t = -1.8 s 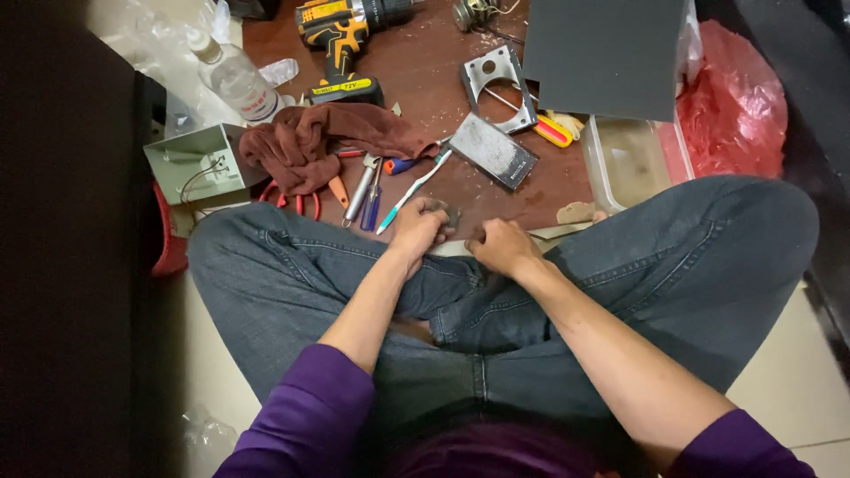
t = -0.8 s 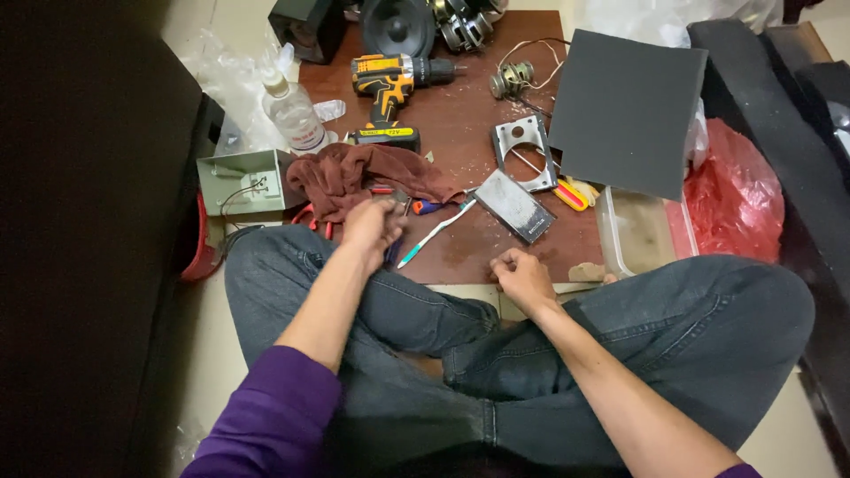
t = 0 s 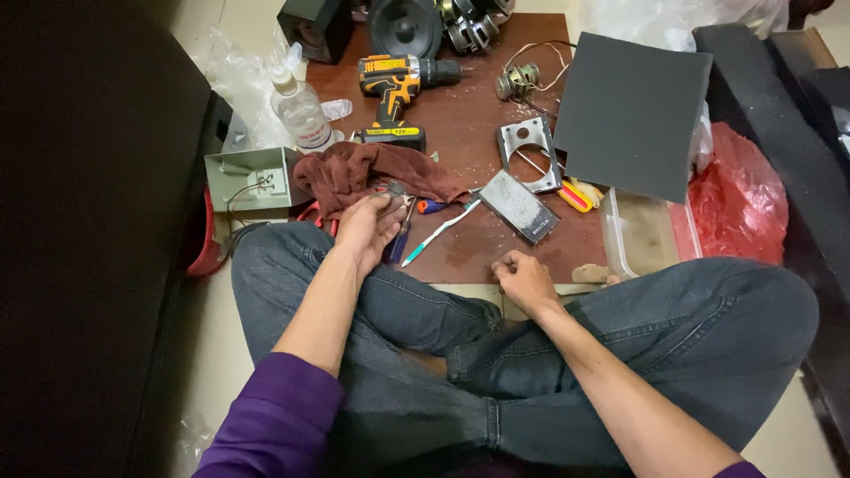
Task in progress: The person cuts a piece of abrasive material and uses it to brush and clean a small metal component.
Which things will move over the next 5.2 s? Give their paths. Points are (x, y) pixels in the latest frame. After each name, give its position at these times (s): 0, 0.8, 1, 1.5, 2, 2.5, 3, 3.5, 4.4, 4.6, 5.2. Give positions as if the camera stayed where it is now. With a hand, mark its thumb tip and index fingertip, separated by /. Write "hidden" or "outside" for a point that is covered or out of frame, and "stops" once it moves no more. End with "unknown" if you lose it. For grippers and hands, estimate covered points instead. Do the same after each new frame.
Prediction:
large dark sandpaper sheet: (632, 117) (632, 117) (632, 117) (632, 117) (632, 117) (656, 124) (670, 123) (651, 150) (653, 174) (644, 172) (606, 176)
red-handled scissors: (316, 214) (316, 214) (316, 214) (316, 214) (316, 214) (316, 214) (316, 214) (341, 213) (383, 211) (432, 233) (523, 273)
small worn sandpaper scrap: (393, 199) (461, 252) (465, 252) (444, 106) stops
reddish-brown cloth: (359, 174) (359, 174) (359, 174) (359, 174) (359, 174) (359, 174) (366, 178) (370, 180) (379, 181) (377, 198) (377, 198)
left hand: (386, 197)/(385, 192) (460, 259)/(456, 250) (465, 261)/(459, 245) (371, 212)/(359, 223) (368, 202)/(351, 210) (377, 209)/(351, 208) (389, 195)/(380, 220) (381, 206)/(360, 211) (364, 204)/(388, 210) (417, 222)/(433, 236) (550, 285)/(517, 295)
right hand: (496, 267)/(497, 269) (469, 252)/(467, 250) (476, 251)/(476, 247) (475, 165)/(479, 156) (615, 167)/(604, 179) (627, 170)/(613, 182) (648, 165)/(643, 176) (642, 177)/(641, 200) (613, 193)/(602, 201) (597, 192)/(591, 200) (572, 199)/(562, 213)

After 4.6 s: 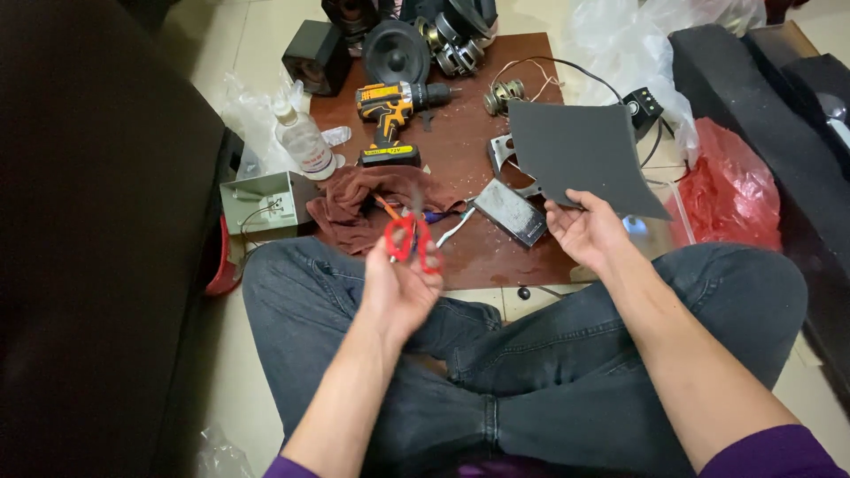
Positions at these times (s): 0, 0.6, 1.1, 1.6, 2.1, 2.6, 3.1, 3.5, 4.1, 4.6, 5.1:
large dark sandpaper sheet: (582, 157) (558, 166) (525, 165) (525, 171) (522, 171) (519, 172) (520, 172) (546, 157) (505, 169) (511, 172) (504, 180)
red-handled scissors: (413, 231) (497, 262) (494, 256) (496, 257) (494, 258) (492, 260) (491, 260) (487, 279) (474, 274) (479, 272) (495, 258)
left hand: (401, 225)/(417, 238) (526, 275)/(502, 290) (515, 271)/(497, 285) (514, 273)/(501, 288) (511, 277)/(502, 288) (518, 280)/(501, 291) (517, 278)/(503, 291) (512, 300)/(498, 308) (482, 289)/(485, 304) (489, 289)/(485, 306) (501, 273)/(496, 291)
right hand: (569, 191)/(565, 199) (549, 200)/(542, 215) (552, 206)/(542, 223) (525, 217)/(520, 231) (523, 220)/(520, 234) (519, 223)/(520, 237) (522, 222)/(524, 236) (556, 190)/(562, 198) (563, 191)/(558, 205) (543, 212)/(559, 211) (538, 222)/(549, 218)

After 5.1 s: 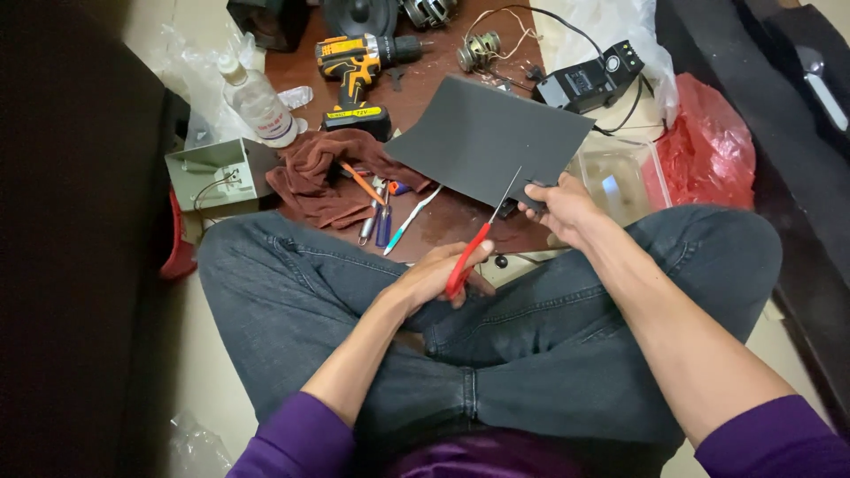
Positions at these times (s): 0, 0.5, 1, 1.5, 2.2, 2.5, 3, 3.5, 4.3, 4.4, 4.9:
large dark sandpaper sheet: (491, 142) (488, 143) (489, 144) (488, 144) (489, 144) (530, 110) (687, 41) (712, 52) (544, 107) stops
red-handled scissors: (482, 232) (485, 232) (486, 230) (491, 231) (494, 234) (476, 245) (424, 190) (373, 163) (371, 163) (371, 163) (349, 177)
small square sandpaper piece: hidden hidden hidden hidden (536, 192) (577, 142) (752, 78) (638, 141) (608, 191) (610, 185) (538, 179)
left hand: (489, 245)/(483, 263) (492, 242)/(483, 259) (492, 244)/(483, 260) (498, 247)/(488, 260) (501, 246)/(491, 260) (477, 253)/(473, 266) (432, 208)/(425, 207) (382, 203)/(359, 188) (393, 217)/(377, 204) (394, 217)/(379, 204) (439, 220)/(430, 212)
right hand: (527, 187)/(539, 182) (524, 188)/(534, 183) (525, 189)/(533, 185) (524, 191)/(534, 188) (539, 170)/(541, 181) (598, 117)/(591, 125) (788, 64)/(788, 55) (649, 135)/(649, 130) (612, 190)/(629, 189) (621, 174)/(641, 170) (540, 179)/(546, 174)

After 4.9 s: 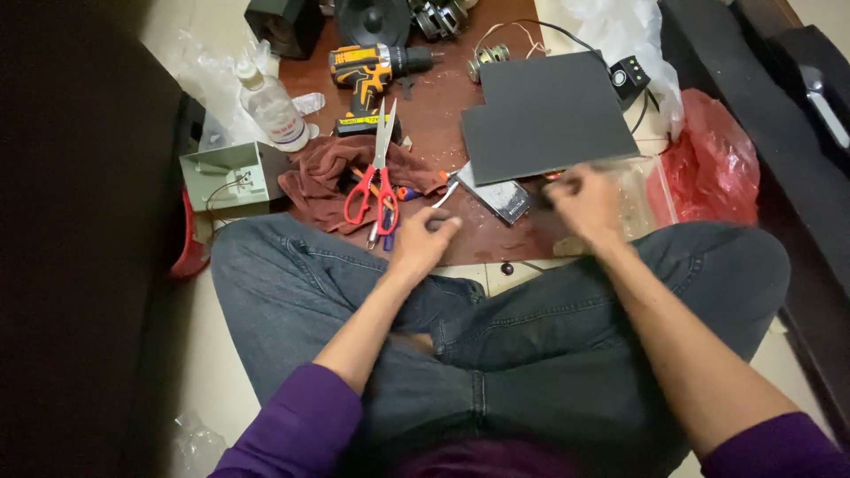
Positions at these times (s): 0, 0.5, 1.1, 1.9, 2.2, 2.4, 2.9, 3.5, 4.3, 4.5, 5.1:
small square sandpaper piece: (555, 190) (450, 240) (425, 219) (462, 230) (455, 235) (451, 231) (473, 238) (466, 232) (464, 229) (481, 235) (482, 237)
grey and black rectangular metal plate: (497, 194) (501, 201) (480, 214) (490, 245) (485, 246) (479, 244) (478, 239) stops
white and teal toothbrush: (444, 198) (444, 198) (403, 210) stops
left hand: (457, 226)/(447, 218) (443, 242)/(439, 235) (428, 227)/(420, 227) (459, 240)/(471, 232) (447, 242)/(464, 232) (442, 237)/(456, 226) (461, 252)/(479, 239) (461, 248)/(474, 240) (464, 244)/(473, 238) (473, 248)/(484, 242) (475, 249)/(486, 245)
right hand: (557, 190)/(563, 185) (521, 201)/(524, 181) (481, 244)/(507, 217) (484, 255)/(492, 246) (482, 251)/(495, 239) (488, 256)/(503, 241) (510, 255)/(501, 231) stops

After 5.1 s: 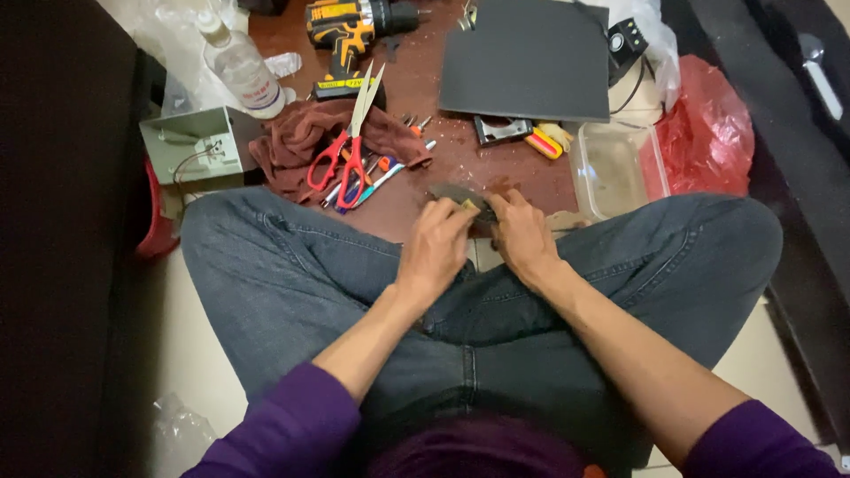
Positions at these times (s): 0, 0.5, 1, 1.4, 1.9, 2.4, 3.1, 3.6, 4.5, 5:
small square sandpaper piece: (469, 206) (450, 200) (449, 200) (455, 202) (446, 199) (415, 198) (423, 194) (453, 213) (463, 215) (414, 201)
grey and black rectangular metal plate: (466, 202) (469, 204) (471, 206) (469, 206) (470, 205) (477, 191) (462, 205) (471, 219) (476, 220) (464, 207)
left hand: (462, 219)/(473, 214) (450, 213)/(460, 209) (451, 215)/(460, 212) (453, 214)/(463, 209) (449, 213)/(457, 209) (415, 198)/(414, 189) (422, 199)/(431, 190) (442, 223)/(459, 214) (443, 224)/(464, 214) (416, 207)/(424, 191)
right hand: (497, 224)/(485, 201) (495, 225)/(487, 201) (498, 224)/(490, 201) (499, 226)/(486, 201) (497, 226)/(486, 201) (503, 223)/(494, 182) (483, 223)/(478, 209) (496, 235)/(474, 213) (495, 230)/(475, 211) (490, 239)/(488, 191)

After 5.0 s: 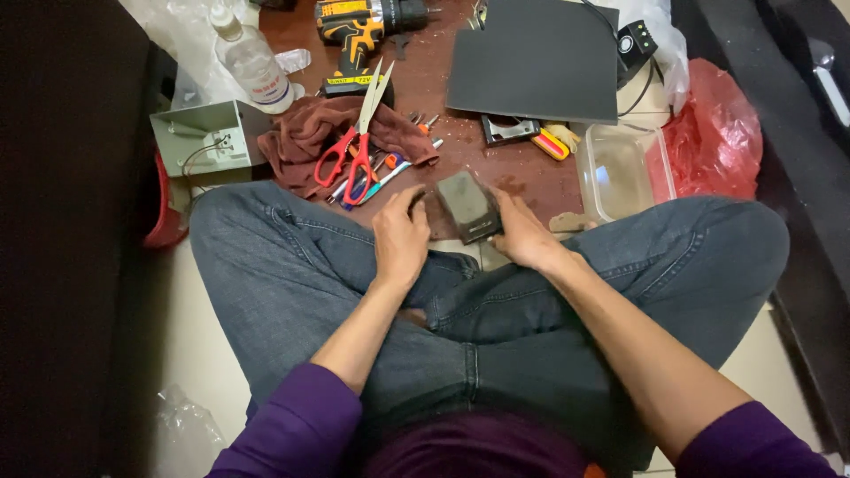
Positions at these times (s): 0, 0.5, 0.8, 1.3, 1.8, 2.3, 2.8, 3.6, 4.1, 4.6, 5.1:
small square sandpaper piece: (418, 199) (432, 207) (445, 219) (472, 234) (450, 208) (475, 238) (462, 222) (458, 222) (478, 237) (449, 213) (461, 230)
grey and black rectangular metal plate: (467, 206) (473, 211) (469, 218) (469, 218) (473, 218) (475, 214) (474, 217) (473, 218) (476, 213) (474, 222) (472, 223)
left hand: (420, 205)/(429, 189) (431, 210)/(436, 196) (447, 221)/(454, 218) (460, 240)/(473, 236) (445, 225)/(457, 219) (465, 246)/(472, 246) (460, 235)/(468, 238) (455, 238)/(466, 238) (468, 243)/(478, 243) (447, 229)/(458, 226) (455, 240)/(464, 238)
right hand: (493, 238)/(492, 190) (483, 211)/(484, 221) (483, 216)/(488, 223) (487, 215)/(499, 224) (489, 217)/(498, 223) (488, 217)/(495, 225) (489, 217)/(497, 225) (492, 215)/(497, 225) (495, 213)/(500, 221) (490, 218)/(494, 226) (488, 219)/(496, 226)

